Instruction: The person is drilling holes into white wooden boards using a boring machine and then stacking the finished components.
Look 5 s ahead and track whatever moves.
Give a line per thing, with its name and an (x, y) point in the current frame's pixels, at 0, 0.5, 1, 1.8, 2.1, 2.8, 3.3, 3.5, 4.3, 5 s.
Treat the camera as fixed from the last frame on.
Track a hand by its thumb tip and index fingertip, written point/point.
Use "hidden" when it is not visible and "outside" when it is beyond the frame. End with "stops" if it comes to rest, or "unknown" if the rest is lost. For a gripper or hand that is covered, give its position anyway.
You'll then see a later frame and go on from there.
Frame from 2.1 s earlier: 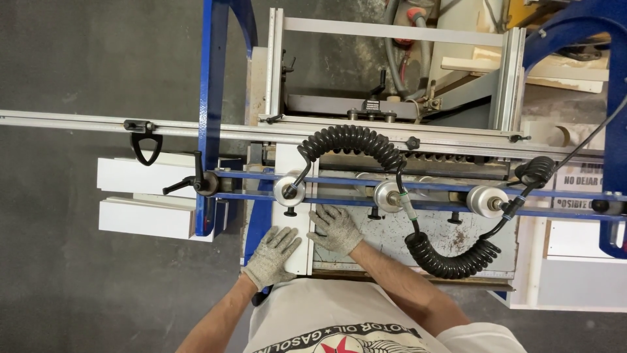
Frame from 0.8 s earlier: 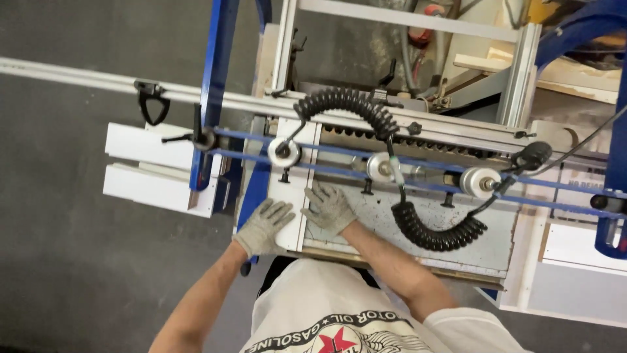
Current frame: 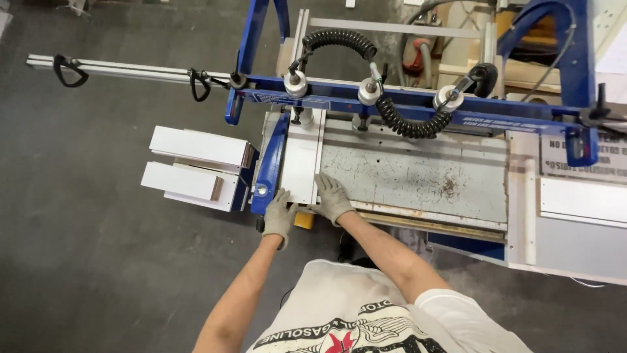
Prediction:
white grooved wooden board: (303, 156) (300, 187) (266, 241) (599, 235) (603, 206) (593, 198) stops
white grooved wooden board: (178, 180) (178, 180) (178, 180) (178, 180) (178, 180) (178, 180) (178, 180) (178, 180) (172, 172) (178, 229)
left hand: (298, 203)/(288, 191) (291, 211)/(279, 212) (268, 234)/(283, 226) (358, 229)/(354, 223) (383, 234)/(375, 236) (324, 257)/(323, 254) (236, 289)/(242, 285) (213, 283)/(219, 280) (164, 247)/(176, 252) (173, 251)/(180, 247)
right hand: (308, 208)/(316, 175) (304, 221)/(321, 214) (302, 271)/(305, 263) (559, 239)/(558, 240) (583, 221)/(569, 216) (474, 205)/(470, 203) (241, 268)/(246, 260) (208, 237)/(211, 220) (184, 191)/(186, 165) (194, 258)/(194, 237)

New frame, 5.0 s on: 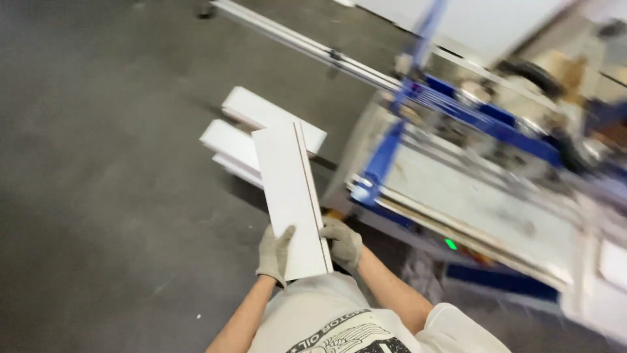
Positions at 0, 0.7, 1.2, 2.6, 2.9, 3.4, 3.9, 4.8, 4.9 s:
white grooved wooden board: (292, 201) (395, 206) (390, 181) (395, 156) stops
left hand: (299, 222)/(284, 220) (377, 261)/(383, 230) (369, 221)/(380, 202) (391, 199)/(404, 181) (390, 198)/(405, 181) (391, 198)/(404, 180) (392, 196)/(406, 179) (393, 201)/(405, 179) (393, 202)/(405, 179)
right hand: (313, 234)/(306, 213) (404, 211)/(405, 200) (401, 181)/(404, 176) (403, 180)/(410, 163) stops

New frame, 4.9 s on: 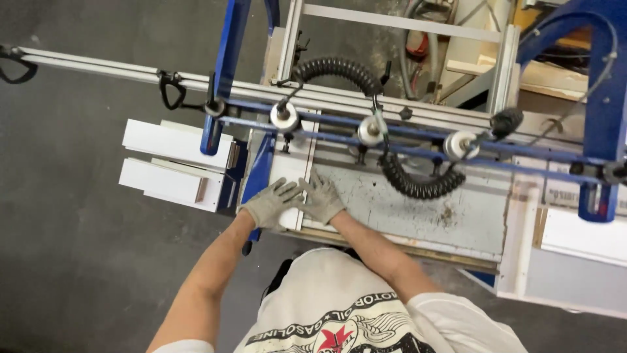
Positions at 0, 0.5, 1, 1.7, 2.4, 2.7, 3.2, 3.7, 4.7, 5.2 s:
white grooved wooden board: (293, 169) (299, 171) (294, 219) (274, 279) (292, 213) (290, 202) (296, 174) (291, 167) (296, 171) (296, 171)
left hand: (285, 232)/(301, 199) (294, 222)/(281, 204) (288, 237)/(279, 233) (183, 301)/(221, 287) (283, 259)/(287, 255) (286, 251)/(288, 261) (290, 240)/(295, 204) (284, 229)/(296, 194) (287, 231)/(301, 202) (288, 231)/(302, 201)
right hand: (296, 205)/(300, 180) (304, 228)/(313, 196) (299, 245)/(313, 248) (306, 272)/(301, 264) (308, 210)/(313, 195) (303, 204)/(312, 189) (307, 174)/(314, 160) (303, 182)/(307, 168) (309, 190)/(310, 175) (309, 189)/(310, 174)

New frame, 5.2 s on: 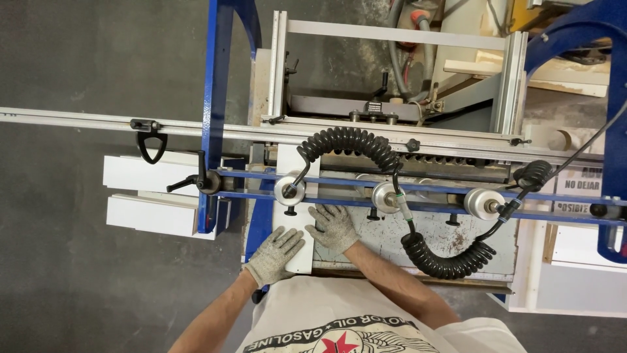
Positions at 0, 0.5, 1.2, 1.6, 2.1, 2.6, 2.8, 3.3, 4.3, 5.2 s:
white grooved wooden board: (295, 209) (295, 209) (300, 211) (297, 211) (300, 198) (306, 299) (298, 297) (561, 308) (621, 251) hidden
left hand: (294, 274)/(304, 242) (294, 274)/(305, 243) (301, 281)/(309, 243) (302, 268)/(295, 239) (299, 241)/(281, 227) (300, 332)/(303, 316) (264, 344)/(285, 313) (370, 296)/(371, 288) (320, 316)/(323, 311) (197, 350)/(203, 340)
right hand: (311, 227)/(310, 212) (310, 227)/(309, 212) (311, 229)/(313, 211) (307, 278)/(313, 241) (308, 264)/(320, 235) (302, 319)/(320, 297) (322, 347)/(331, 334) (553, 339)/(549, 320) (569, 250)/(558, 240) (179, 278)/(180, 248)

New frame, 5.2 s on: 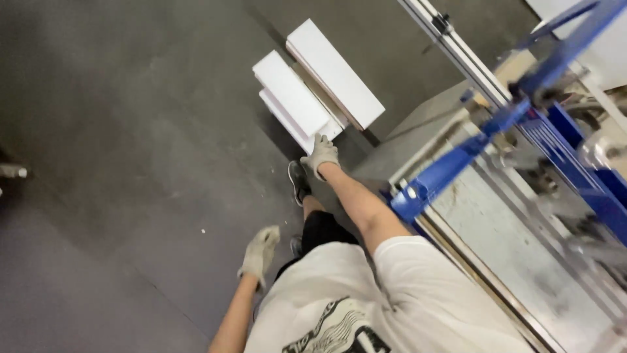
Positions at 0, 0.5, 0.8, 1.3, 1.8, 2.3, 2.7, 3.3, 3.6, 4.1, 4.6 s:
white grooved wooden board: (291, 92) (289, 85) (290, 79) (275, 195) (397, 246) (423, 213) (429, 192) (460, 178) (469, 174) (465, 170) (464, 170)
left hand: (274, 227)/(274, 224) (257, 189)/(255, 196) (255, 181)/(252, 188) (279, 196)/(264, 167) (384, 236)/(364, 227) (396, 236)/(383, 231) (390, 220)/(377, 221) (434, 234)/(456, 212) (440, 227)/(461, 210) (436, 221)/(457, 213) (437, 220)/(454, 213)
right hand: (299, 160)/(317, 138) (294, 122)/(313, 96) (297, 115)/(314, 89) (325, 222)/(311, 180) (399, 268)/(413, 251) (430, 222)/(435, 215) (447, 204)/(453, 199) (456, 197)/(463, 185) (460, 204)/(470, 186) (461, 203)/(477, 185) (460, 202)/(475, 184)

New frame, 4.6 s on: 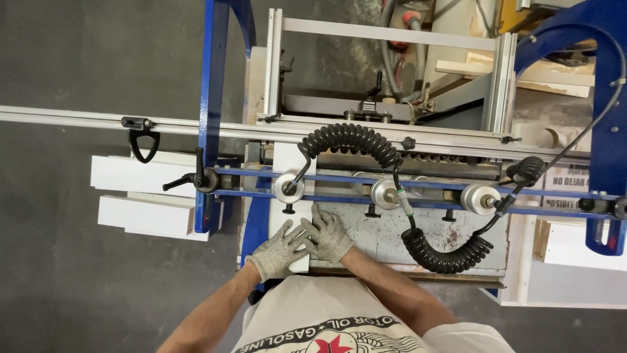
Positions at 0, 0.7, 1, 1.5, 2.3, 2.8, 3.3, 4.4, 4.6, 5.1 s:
white grooved wooden board: (292, 207) (292, 207) (291, 208) (295, 210) (301, 205) (306, 274) (279, 350) (296, 234) (296, 220) (297, 216)
left hand: (294, 276)/(308, 252) (294, 275)/(307, 252) (293, 276)/(308, 253) (297, 280)/(309, 247) (298, 244)/(280, 228) (289, 285)/(287, 281) outside (291, 284)/(294, 282) (297, 290)/(293, 284) (302, 285)/(314, 243)
right hand: (305, 240)/(302, 220) (305, 239)/(302, 221) (305, 240)/(302, 221) (305, 239)/(302, 221) (309, 265)/(317, 236) (302, 292)/(315, 280) (315, 341)/(300, 342) (314, 245)/(317, 224) (311, 224)/(316, 203) (309, 235)/(307, 211)

